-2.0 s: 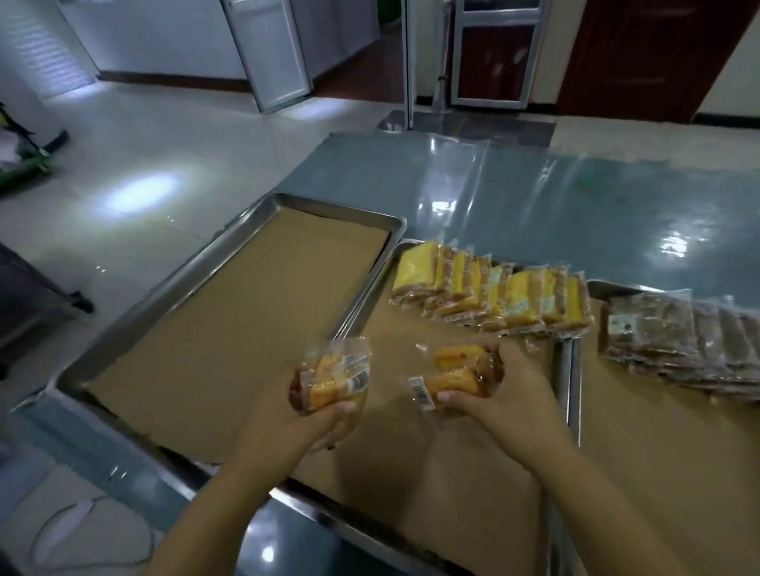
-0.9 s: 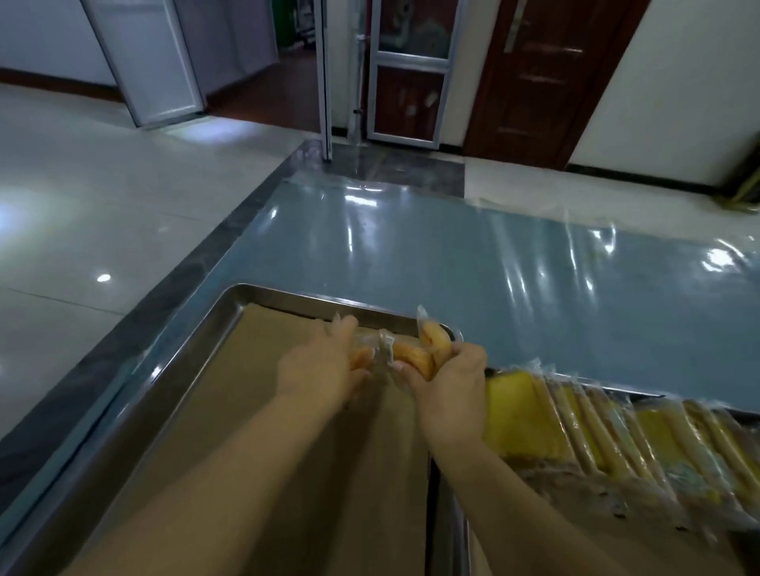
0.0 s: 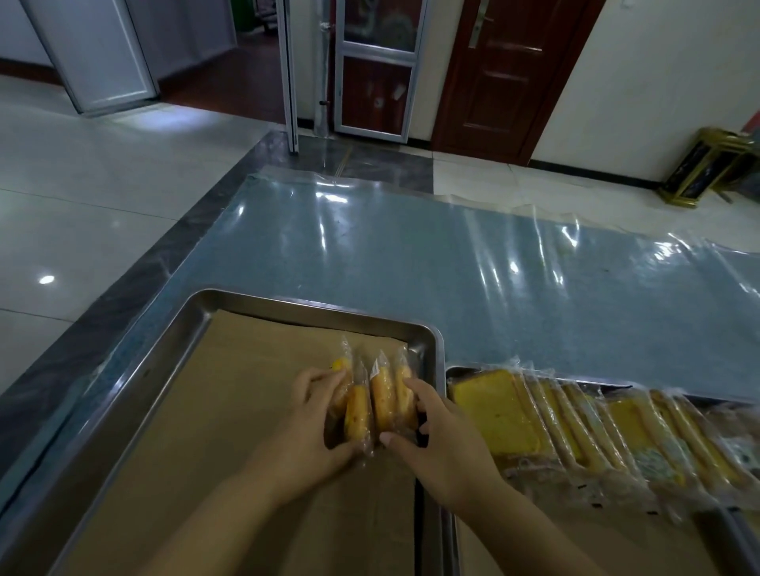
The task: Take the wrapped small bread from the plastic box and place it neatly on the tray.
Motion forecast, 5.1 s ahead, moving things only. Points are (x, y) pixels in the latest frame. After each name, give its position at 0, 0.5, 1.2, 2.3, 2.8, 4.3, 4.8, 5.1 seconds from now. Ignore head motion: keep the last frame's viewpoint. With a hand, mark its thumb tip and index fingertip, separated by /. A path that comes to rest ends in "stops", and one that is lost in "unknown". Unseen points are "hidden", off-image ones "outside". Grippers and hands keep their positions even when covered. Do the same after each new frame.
bunch of wrapped small breads: (351, 401) (371, 349) (360, 364) stops
bunch of wrapped small breads: (394, 394) (411, 358) (414, 370) stops
left hand: (369, 448)/(349, 362) (376, 376)/(382, 329) (406, 461)/(407, 415) unknown
right hand: (379, 434)/(399, 374) (400, 383)/(415, 356) (534, 476)/(537, 423) unknown

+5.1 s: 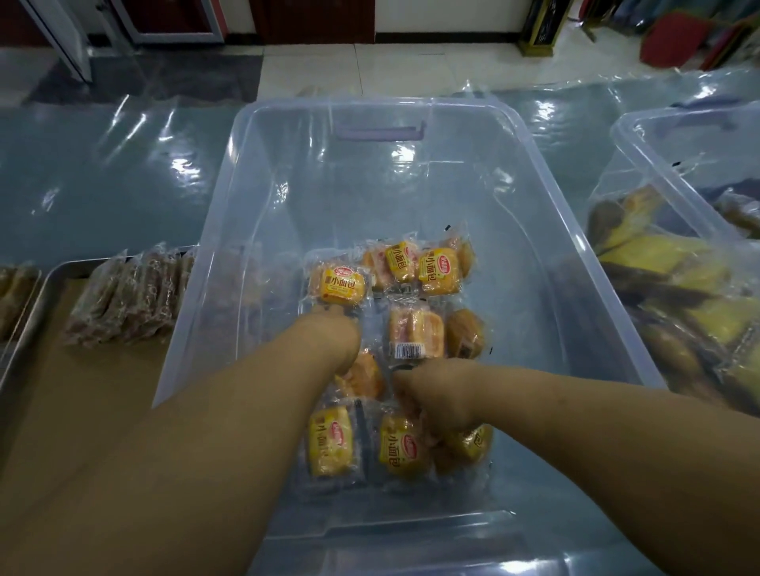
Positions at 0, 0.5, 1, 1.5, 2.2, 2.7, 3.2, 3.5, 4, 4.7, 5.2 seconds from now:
bunch of wrapped small breads: (359, 374) (352, 376) (352, 369) (312, 262) hidden outside outside outside outside outside outside
bunch of wrapped small breads: (430, 442) (444, 405) (461, 381) (464, 290) hidden outside outside outside outside outside outside
left hand: (343, 364)/(340, 336) (339, 370)/(338, 339) (348, 359)/(346, 337) (309, 268)/(272, 259) unknown
right hand: (425, 430)/(400, 401) (435, 375)/(429, 368) (448, 344)/(449, 339) (454, 254)/(478, 238) unknown

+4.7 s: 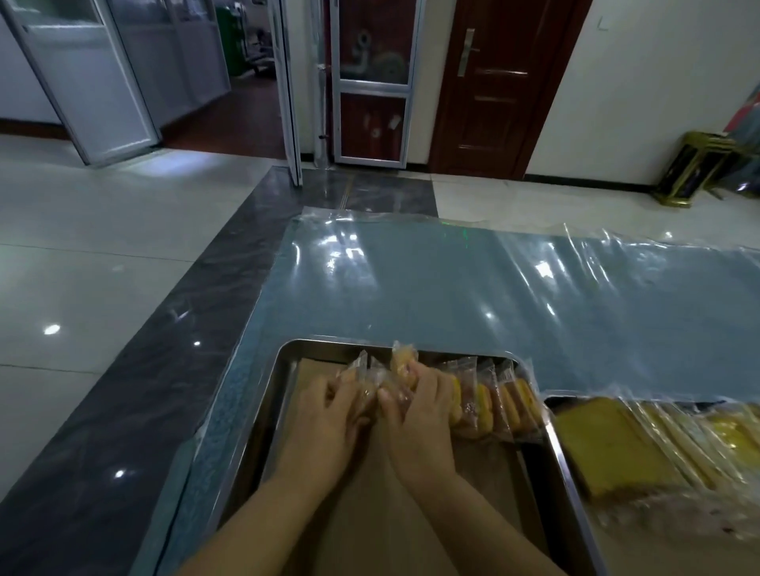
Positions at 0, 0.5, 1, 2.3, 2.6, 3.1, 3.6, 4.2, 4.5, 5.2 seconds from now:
bunch of wrapped small breads: (362, 386) (365, 412) (352, 376) (334, 403) stops
bunch of wrapped small breads: (401, 371) (420, 409) (401, 385) (397, 393) stops
left hand: (365, 417)/(364, 371) (381, 469)/(373, 433) (361, 419)/(360, 395) outside unknown
right hand: (384, 390)/(404, 361) (411, 459)/(428, 397) (405, 402)/(423, 385) outside unknown

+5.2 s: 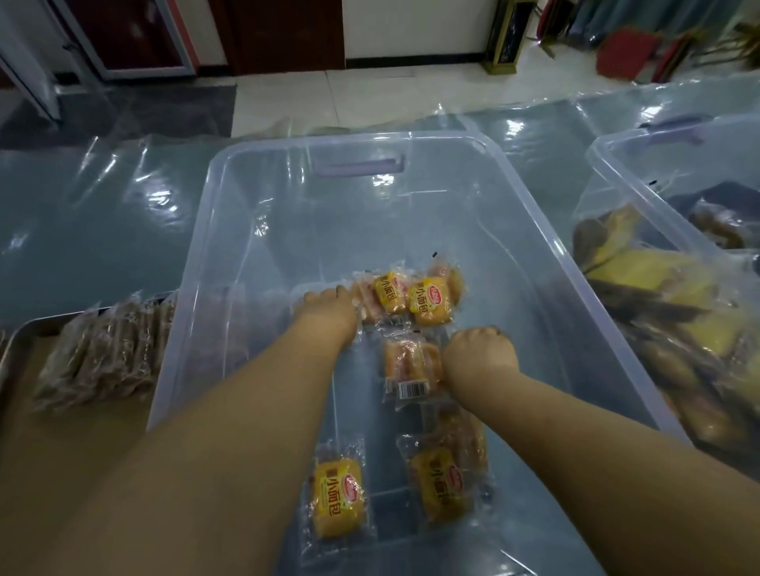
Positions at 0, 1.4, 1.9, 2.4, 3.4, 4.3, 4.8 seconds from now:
bunch of wrapped small breads: (323, 302) (347, 374) (328, 349) (124, 388) hidden outside outside
bunch of wrapped small breads: (437, 360) (406, 365) (417, 319) (416, 345) outside outside outside
left hand: (334, 318)/(337, 288) (361, 377)/(329, 326) (347, 352)/(333, 318) (184, 490)/(18, 349) unknown
right hand: (467, 363)/(467, 344) (404, 387)/(414, 343) (420, 337)/(437, 286) (373, 381)/(435, 262) outside outside outside

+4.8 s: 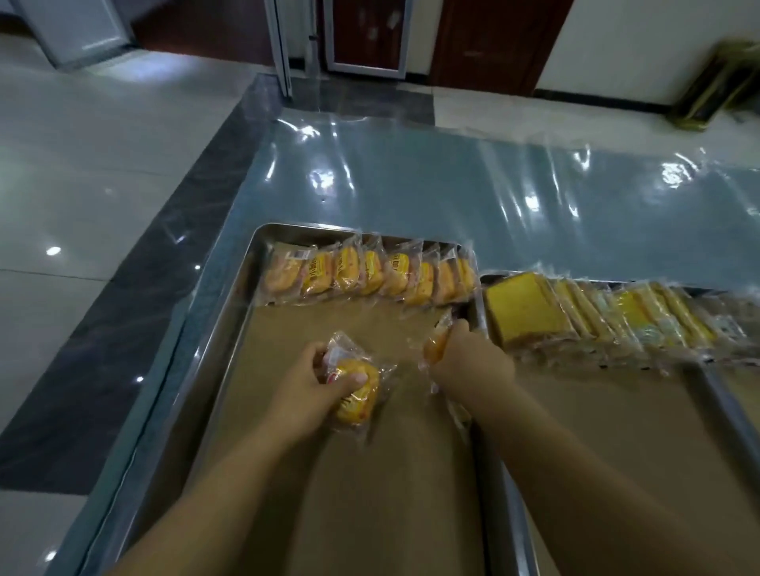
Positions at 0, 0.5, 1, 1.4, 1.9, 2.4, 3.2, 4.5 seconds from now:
bunch of wrapped small breads: (353, 385) (363, 356) (345, 354) (366, 344) (358, 326) stops
bunch of wrapped small breads: (442, 354) (424, 335) (418, 330) (424, 327) stops
left hand: (365, 378)/(344, 346) (364, 339)/(353, 318) (329, 365)/(330, 324) (354, 334)/(363, 303) (371, 362)/(370, 331) (410, 401)/(404, 362) outside outside
right hand: (425, 352)/(453, 331) (417, 354)/(443, 332) (416, 344)/(441, 316) (418, 342)/(432, 314) (440, 373)/(464, 334) (528, 439)/(538, 394) outside outside

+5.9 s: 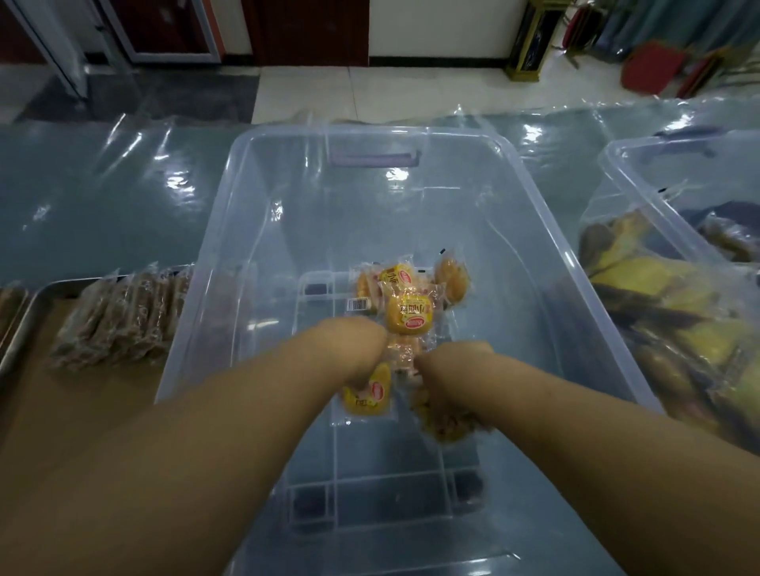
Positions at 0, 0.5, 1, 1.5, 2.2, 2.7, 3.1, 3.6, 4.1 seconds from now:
bunch of wrapped small breads: (367, 388) (407, 305) (368, 294) outside outside outside outside outside outside
bunch of wrapped small breads: (446, 413) (461, 312) (451, 285) (290, 235) outside outside outside outside outside
left hand: (358, 385)/(368, 360) (407, 323)/(404, 297) (378, 290)/(356, 263) (16, 351)/outside unknown
right hand: (438, 406)/(432, 380) (467, 312)/(465, 285) (442, 267)/(461, 252) (247, 191)/(348, 170) outside outside outside outside outside

